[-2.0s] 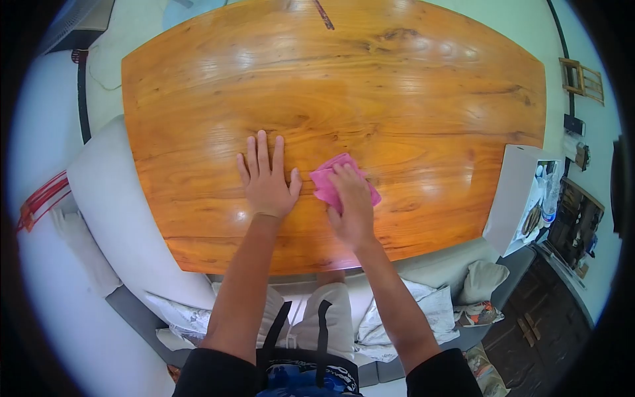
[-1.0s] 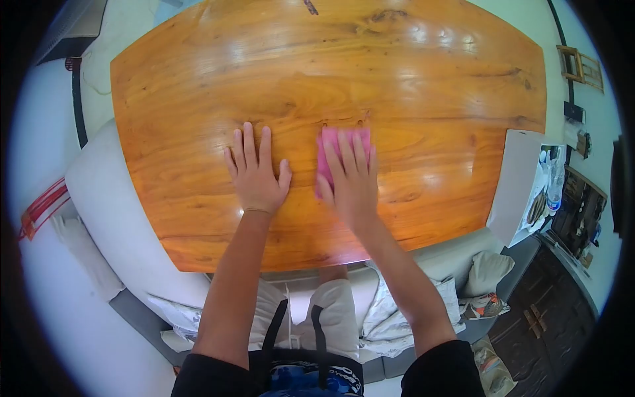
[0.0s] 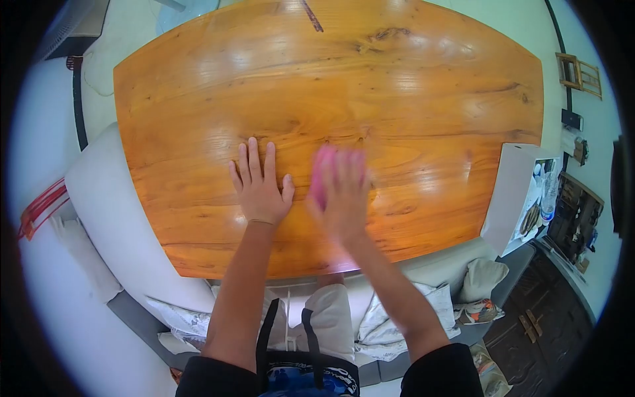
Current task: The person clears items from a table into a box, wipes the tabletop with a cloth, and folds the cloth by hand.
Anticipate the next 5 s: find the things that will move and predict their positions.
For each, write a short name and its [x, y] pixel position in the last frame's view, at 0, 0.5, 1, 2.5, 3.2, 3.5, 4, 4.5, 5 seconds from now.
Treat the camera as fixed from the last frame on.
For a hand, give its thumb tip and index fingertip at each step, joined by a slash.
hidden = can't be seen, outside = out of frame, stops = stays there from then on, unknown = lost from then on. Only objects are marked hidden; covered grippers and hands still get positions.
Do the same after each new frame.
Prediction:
pink cloth: [337, 177] [330, 203] [278, 207] [224, 202] [260, 172] [263, 168] [250, 124] [252, 193] [253, 192]
left hand: [284, 175]/[268, 143] [286, 175]/[269, 144] [209, 185]/[196, 158] unknown
right hand: [311, 196]/[326, 158] [315, 216]/[328, 180] [269, 219]/[270, 188] [229, 220]/[221, 192] [301, 166]/[311, 141] [251, 194]/[245, 164] [233, 148]/[229, 115] [231, 192]/[226, 161] [240, 214]/[226, 186]

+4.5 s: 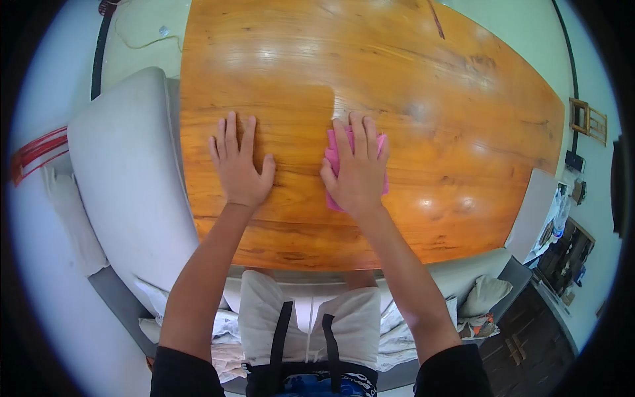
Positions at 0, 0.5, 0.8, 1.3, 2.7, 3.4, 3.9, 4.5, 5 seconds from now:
pink cloth: [355, 167] [355, 166] [371, 173] [379, 180] [379, 210] [397, 183] [401, 179] [386, 204] [410, 179]
left hand: [261, 155]/[253, 118] [293, 183]/[304, 155] [324, 195]/[337, 169] [342, 197]/[346, 166] [339, 188]/[347, 160] stops
right hand: [327, 162]/[336, 125] [328, 189]/[328, 153] [358, 203]/[355, 169] [354, 200]/[359, 172] [360, 222]/[363, 202] [382, 191]/[393, 168] [386, 185]/[400, 161] [364, 217]/[372, 198] [391, 189]/[403, 165]

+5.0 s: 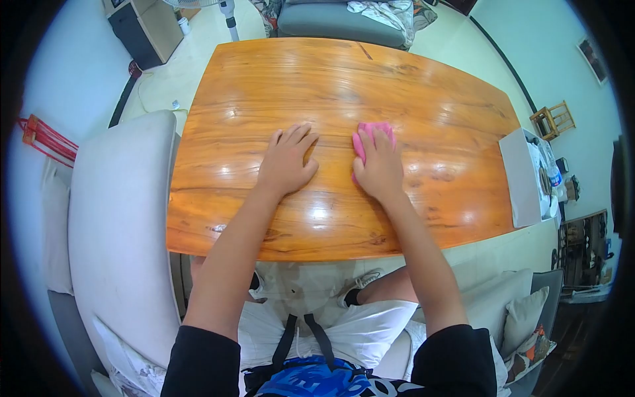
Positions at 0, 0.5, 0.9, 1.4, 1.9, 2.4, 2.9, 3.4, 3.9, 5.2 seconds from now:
pink cloth: [374, 149] [384, 140] [378, 170] [371, 179] [384, 171] [391, 152] [420, 148] [391, 151] [367, 176] [391, 167]
right hand: [359, 159]/[361, 131] [370, 143]/[372, 119] [369, 185]/[360, 158] [374, 172]/[369, 151] [371, 175]/[377, 145] [372, 150]/[382, 127] [405, 138]/[416, 124] [377, 149]/[384, 128] [361, 183]/[361, 158] [375, 170]/[377, 142]

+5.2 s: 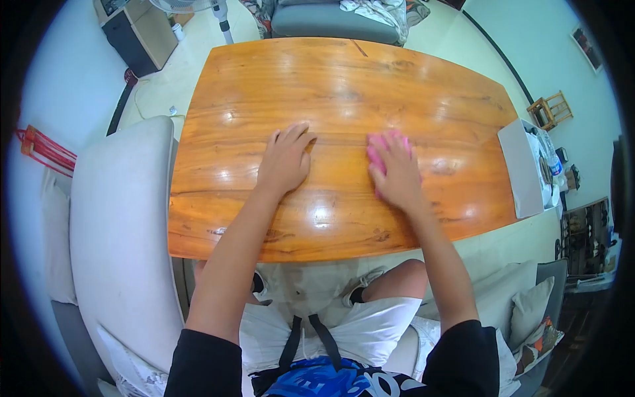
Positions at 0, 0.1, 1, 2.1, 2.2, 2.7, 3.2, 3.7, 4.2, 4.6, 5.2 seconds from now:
pink cloth: [391, 162] [394, 147] [327, 168] [334, 171] [334, 171] [329, 170] [332, 172] [333, 175] stops
left hand: [301, 152]/[311, 136] [302, 152]/[312, 135] [306, 162]/[315, 152] [260, 163]/[257, 158] [259, 164]/[256, 162] [255, 156]/[245, 150] [258, 189]/[252, 164] [250, 195]/[253, 178] [272, 194]/[274, 185] [312, 197]/[309, 164] [319, 205]/[313, 169]
right hand: [375, 166]/[375, 138] [374, 145]/[377, 121] [345, 161]/[347, 147] [405, 165]/[415, 147] [403, 165]/[416, 146] [392, 157]/[405, 139] [406, 173]/[413, 158] [410, 178]/[414, 166] [390, 184]/[394, 167] [348, 184]/[356, 152] unknown

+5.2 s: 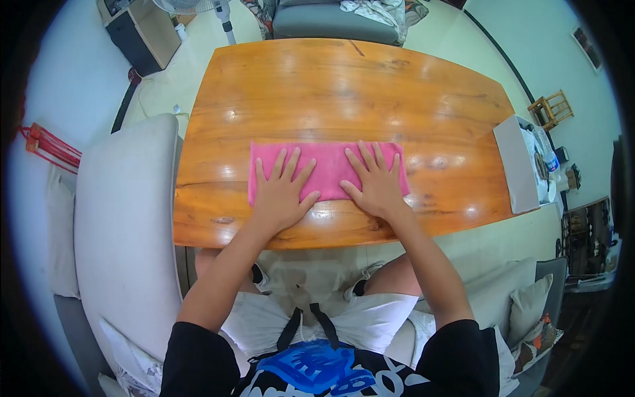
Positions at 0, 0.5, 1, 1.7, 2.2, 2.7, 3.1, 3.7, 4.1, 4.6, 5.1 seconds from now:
pink cloth: [328, 172] [329, 171] [287, 176] [296, 185] [313, 181] [324, 116] [328, 121] [329, 175] [333, 187] [334, 195] [327, 197]
left hand: [317, 196]/[311, 161] [318, 198]/[318, 168] [243, 174]/[237, 158] [299, 205]/[297, 177] [312, 193]/[310, 162] [323, 124]/[320, 103] [322, 133]/[321, 110] [318, 211]/[320, 178] [311, 210]/[320, 186] [297, 222]/[307, 207] [300, 211]/[304, 200]

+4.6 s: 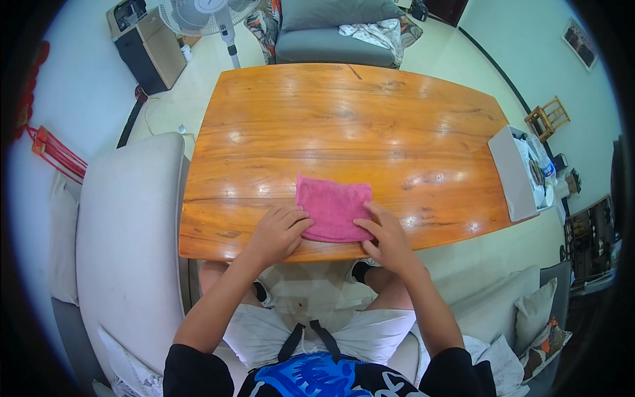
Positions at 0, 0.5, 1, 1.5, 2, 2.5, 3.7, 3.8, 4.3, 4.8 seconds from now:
pink cloth: [334, 209] [328, 210] [311, 206] [312, 206] [306, 207] [379, 202] [333, 188] [341, 192] [346, 184] [349, 201]
left hand: [300, 235]/[309, 222] [303, 225]/[307, 215] [290, 219]/[293, 211] [288, 217]/[291, 214] [274, 206]/[278, 204] [278, 203]/[279, 195] unknown
right hand: [364, 240]/[361, 220] [345, 198]/[353, 177] [309, 220]/[308, 201] [309, 215]/[321, 210] [291, 210]/[301, 187] [369, 207]/[370, 181] [337, 200]/[331, 173] [343, 195]/[339, 171] [331, 202]/[330, 173] [341, 220]/[337, 193]

